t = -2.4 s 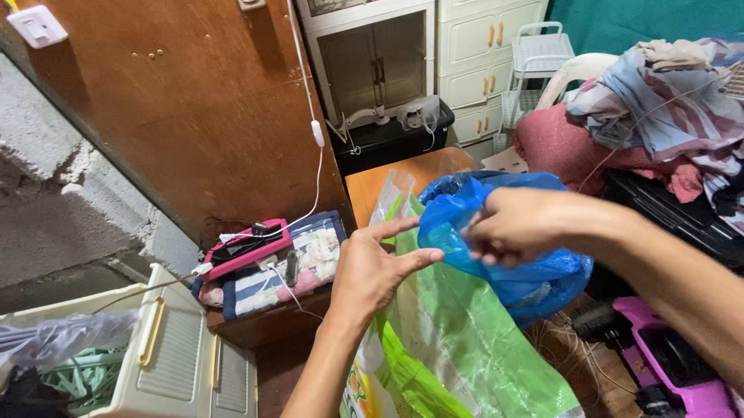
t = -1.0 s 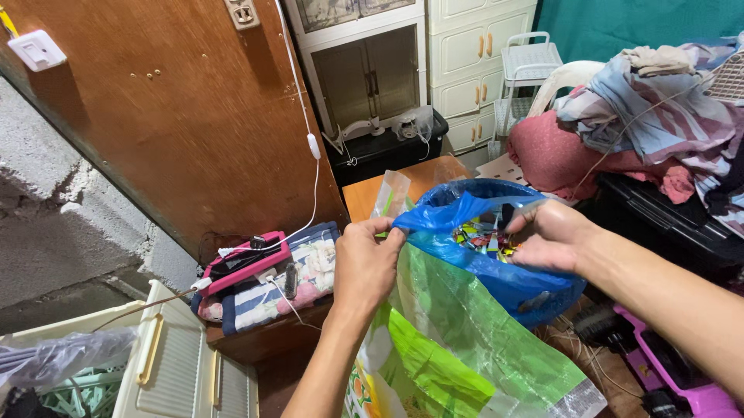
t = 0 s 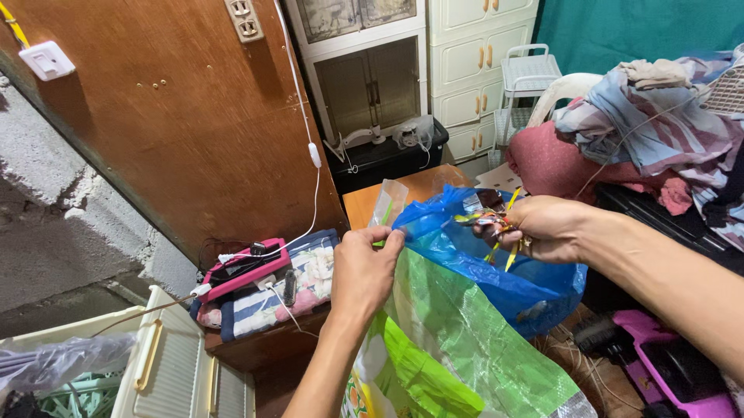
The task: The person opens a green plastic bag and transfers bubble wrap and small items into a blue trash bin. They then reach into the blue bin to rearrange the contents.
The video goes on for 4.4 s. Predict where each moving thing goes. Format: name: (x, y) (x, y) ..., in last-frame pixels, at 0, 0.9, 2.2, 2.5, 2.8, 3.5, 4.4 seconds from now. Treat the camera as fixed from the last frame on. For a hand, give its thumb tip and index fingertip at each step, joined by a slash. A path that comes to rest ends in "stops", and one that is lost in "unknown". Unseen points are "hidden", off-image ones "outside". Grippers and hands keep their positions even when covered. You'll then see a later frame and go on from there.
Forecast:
green plastic sack: (453, 348) (447, 347) (445, 365) (451, 361) (448, 354) (437, 351) (444, 346)
blue plastic bag: (494, 261) (502, 273) (481, 240) (482, 230) (469, 258) (471, 254) (483, 264)
handful of colorful wrapper scraps: (494, 224) (453, 218) hidden hidden hidden hidden hidden
left hand: (401, 230)/(398, 234) (393, 234)/(390, 238) (392, 240)/(390, 244) (389, 243)/(389, 245) (388, 243)/(386, 244) (384, 244)/(383, 246) (390, 233)/(390, 232)
right hand: (491, 224)/(478, 226) (444, 221)/(433, 230) (407, 336)/(403, 329) (412, 311)/(403, 306) (455, 239)/(463, 242) (460, 265)/(450, 259) (492, 218)/(480, 221)

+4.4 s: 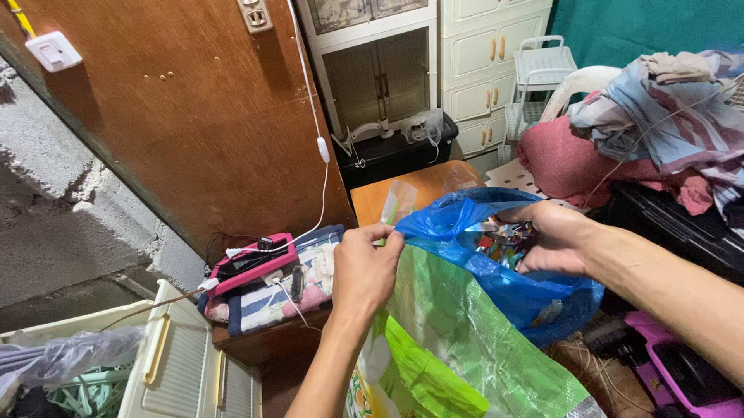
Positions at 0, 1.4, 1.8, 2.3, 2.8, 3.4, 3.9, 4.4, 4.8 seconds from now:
green plastic sack: (453, 348) (457, 350) (457, 361) (449, 350) (439, 352) (449, 344) (450, 343) (450, 353) (449, 356)
blue plastic bag: (494, 265) (499, 221) (503, 238) (489, 264) (484, 270) (491, 261) (495, 258) (490, 236) (480, 236)
handful of colorful wrapper scraps: (505, 240) (446, 262) hidden hidden hidden hidden hidden hidden hidden
handful of colorful wrapper scraps: hidden hidden hidden hidden hidden (484, 237) (491, 233) (432, 296) hidden
left hand: (398, 232)/(398, 231) (399, 230)/(397, 231) (399, 231)/(398, 236) (393, 231)/(394, 242) (392, 229)/(394, 249) (399, 225)/(399, 235) (402, 225)/(400, 230) (394, 229)/(393, 238) (390, 236)/(390, 243)
right hand: (503, 217)/(490, 220) (443, 249)/(443, 278) (417, 311)/(406, 277) (491, 216)/(498, 245) (478, 295)/(471, 280) (495, 240)/(482, 239) (486, 220)/(468, 233) (418, 285)/(416, 310) (418, 300)/(392, 278)

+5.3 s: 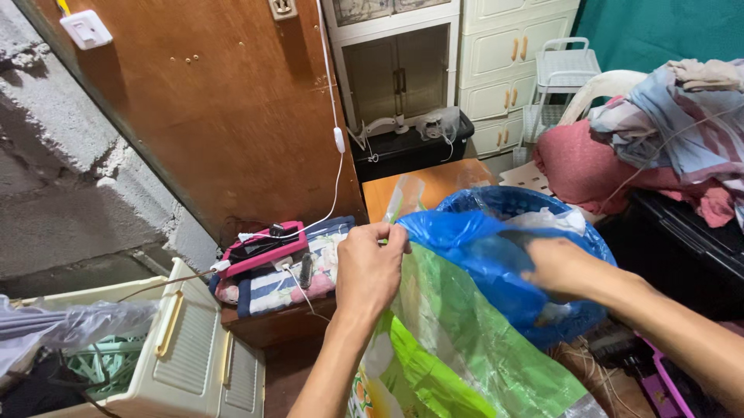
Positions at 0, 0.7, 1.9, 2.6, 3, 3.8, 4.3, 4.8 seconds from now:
blue plastic bag: (488, 258) (494, 260) (519, 263) (490, 260) (464, 230) (509, 264) (498, 268) (497, 265)
handful of colorful wrapper scraps: hidden hidden (503, 222) (445, 271) hidden hidden hidden hidden
left hand: (398, 227)/(403, 250) (395, 224)/(400, 247) (415, 220)/(421, 232) (413, 219)/(412, 227) (410, 223)/(411, 232) (403, 229)/(409, 241) (403, 236)/(408, 251) (403, 231)/(409, 249)
right hand: (515, 276)/(501, 235) (489, 286)/(482, 273) (513, 200)/(493, 211) (442, 252)/(433, 271) (444, 311)/(419, 261) (573, 281)/(499, 252) (486, 255)/(484, 268) (486, 297)/(484, 289)

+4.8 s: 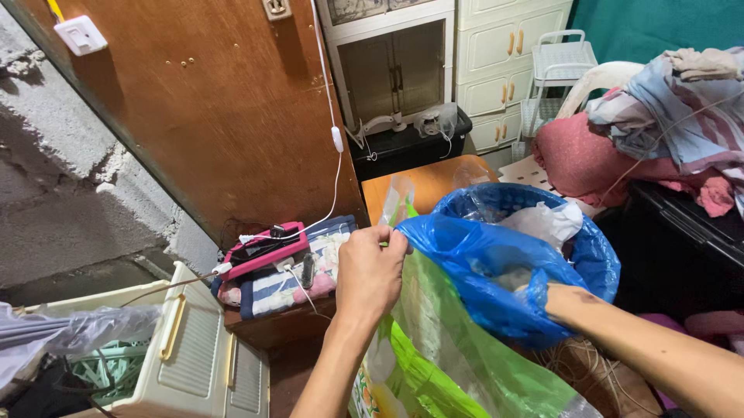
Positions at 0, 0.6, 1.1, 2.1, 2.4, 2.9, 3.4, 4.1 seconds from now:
green plastic sack: (442, 346) (449, 341) (450, 339) (452, 343) (455, 345) (451, 345) (450, 345) (483, 336)
blue plastic bag: (494, 265) (501, 261) (504, 262) (468, 230) (462, 229) (486, 258) (496, 267) (524, 259)
small white plastic piece: hidden (490, 238) (494, 235) (466, 274) hidden hidden hidden hidden
left hand: (399, 233)/(405, 251) (400, 221)/(406, 240) (399, 225)/(407, 240) (399, 226)/(401, 236) (399, 225)/(401, 234) (400, 222)/(405, 239) (401, 225)/(406, 244) (425, 214)/(420, 215)
right hand: (484, 297)/(483, 288) (505, 249)/(490, 237) (523, 245)/(502, 232) (469, 264)/(478, 277) (461, 257)/(459, 265) (518, 317)/(515, 310) (483, 295)/(470, 274) (512, 257)/(512, 255)

